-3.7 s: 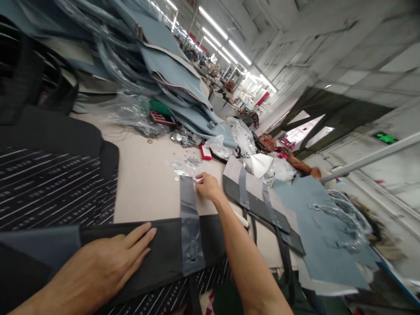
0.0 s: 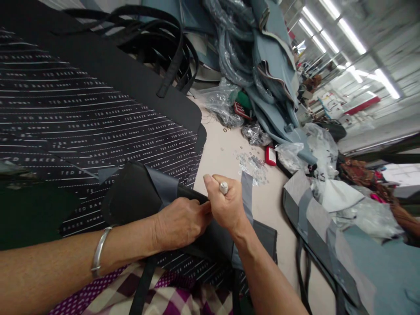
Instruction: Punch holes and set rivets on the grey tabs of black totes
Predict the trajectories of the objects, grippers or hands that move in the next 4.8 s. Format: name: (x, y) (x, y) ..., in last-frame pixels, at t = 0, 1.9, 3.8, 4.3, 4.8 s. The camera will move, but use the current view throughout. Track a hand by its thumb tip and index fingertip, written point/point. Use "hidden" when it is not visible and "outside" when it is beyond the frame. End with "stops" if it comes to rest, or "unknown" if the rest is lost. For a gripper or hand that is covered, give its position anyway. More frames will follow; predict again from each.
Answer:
black tote panel with grey tabs and striped lining: (187, 229) (334, 240) stops
black tote panel with grey tabs and striped lining: (92, 109) (92, 109) (54, 77) (74, 93) (146, 173)
white-handled hand tool: (224, 188) (302, 239) hidden hidden (292, 243)
left hand: (201, 221)/(209, 218) (200, 216)/(207, 193) (145, 97)/(156, 84) (138, 65)/(129, 56) (201, 125)/(192, 124)
right hand: (205, 176)/(221, 198) (294, 234)/(302, 229) unknown

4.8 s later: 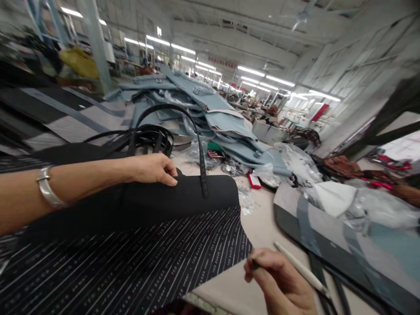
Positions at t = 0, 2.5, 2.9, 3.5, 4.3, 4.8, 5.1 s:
black tote panel with grey tabs and striped lining: (131, 232) (195, 256) (198, 263) (185, 255) (181, 261) stops
left hand: (176, 184)/(172, 184) outside unknown
right hand: (253, 270)/(255, 268) (267, 277)/(248, 264) (266, 303)/(240, 273) (238, 212)/(231, 207) (234, 207)/(227, 203) (212, 228)/(210, 224) (212, 233)/(207, 230)

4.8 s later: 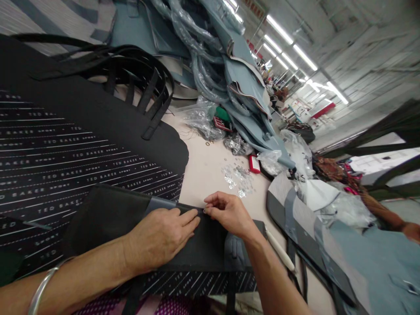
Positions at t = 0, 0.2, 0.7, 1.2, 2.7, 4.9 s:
black tote panel with grey tabs and striped lining: (167, 241) (169, 241) (172, 241) (173, 242) (170, 248) (376, 235)
white-handled hand tool: (280, 251) (280, 251) (280, 251) (295, 249) hidden outside
right hand: (208, 208)/(205, 202) (205, 212)/(200, 208) (242, 208)/(240, 201) (297, 240)/(297, 234) unknown

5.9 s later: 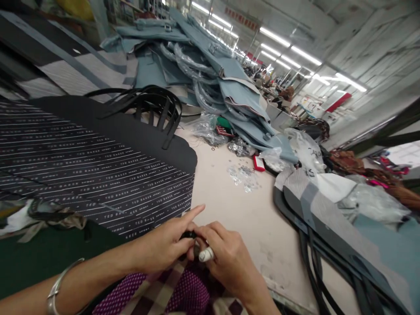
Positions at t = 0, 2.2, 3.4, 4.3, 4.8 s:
black tote panel with grey tabs and striped lining: (102, 157) (152, 199) (181, 238) (189, 217) (198, 225)
white-handled hand tool: (206, 255) hidden (213, 237) (227, 234) (267, 244)
left hand: (192, 242)/(205, 205) (182, 162)/(176, 162) (197, 225)/(200, 222) (206, 208)/(204, 210) (229, 276)/(232, 273)

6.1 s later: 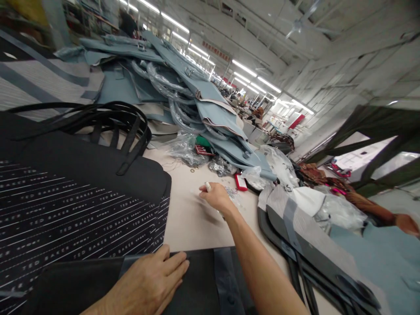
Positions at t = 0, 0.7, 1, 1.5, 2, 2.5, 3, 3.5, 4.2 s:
black tote panel with grey tabs and striped lining: (144, 284) (140, 277) (138, 278) (145, 310) (146, 305) (142, 310) stops
white-handled hand tool: (209, 188) (192, 183) (198, 183) (210, 220) (200, 241) (193, 240) (192, 239) (193, 242) (203, 243)
right hand: (202, 196)/(199, 191) (188, 192)/(190, 189) (189, 192)/(194, 195) (200, 234)/(198, 237) (197, 257)/(191, 262) (194, 253)/(187, 258) (193, 252)/(186, 248) (194, 253)/(186, 250) (200, 258)/(189, 262)

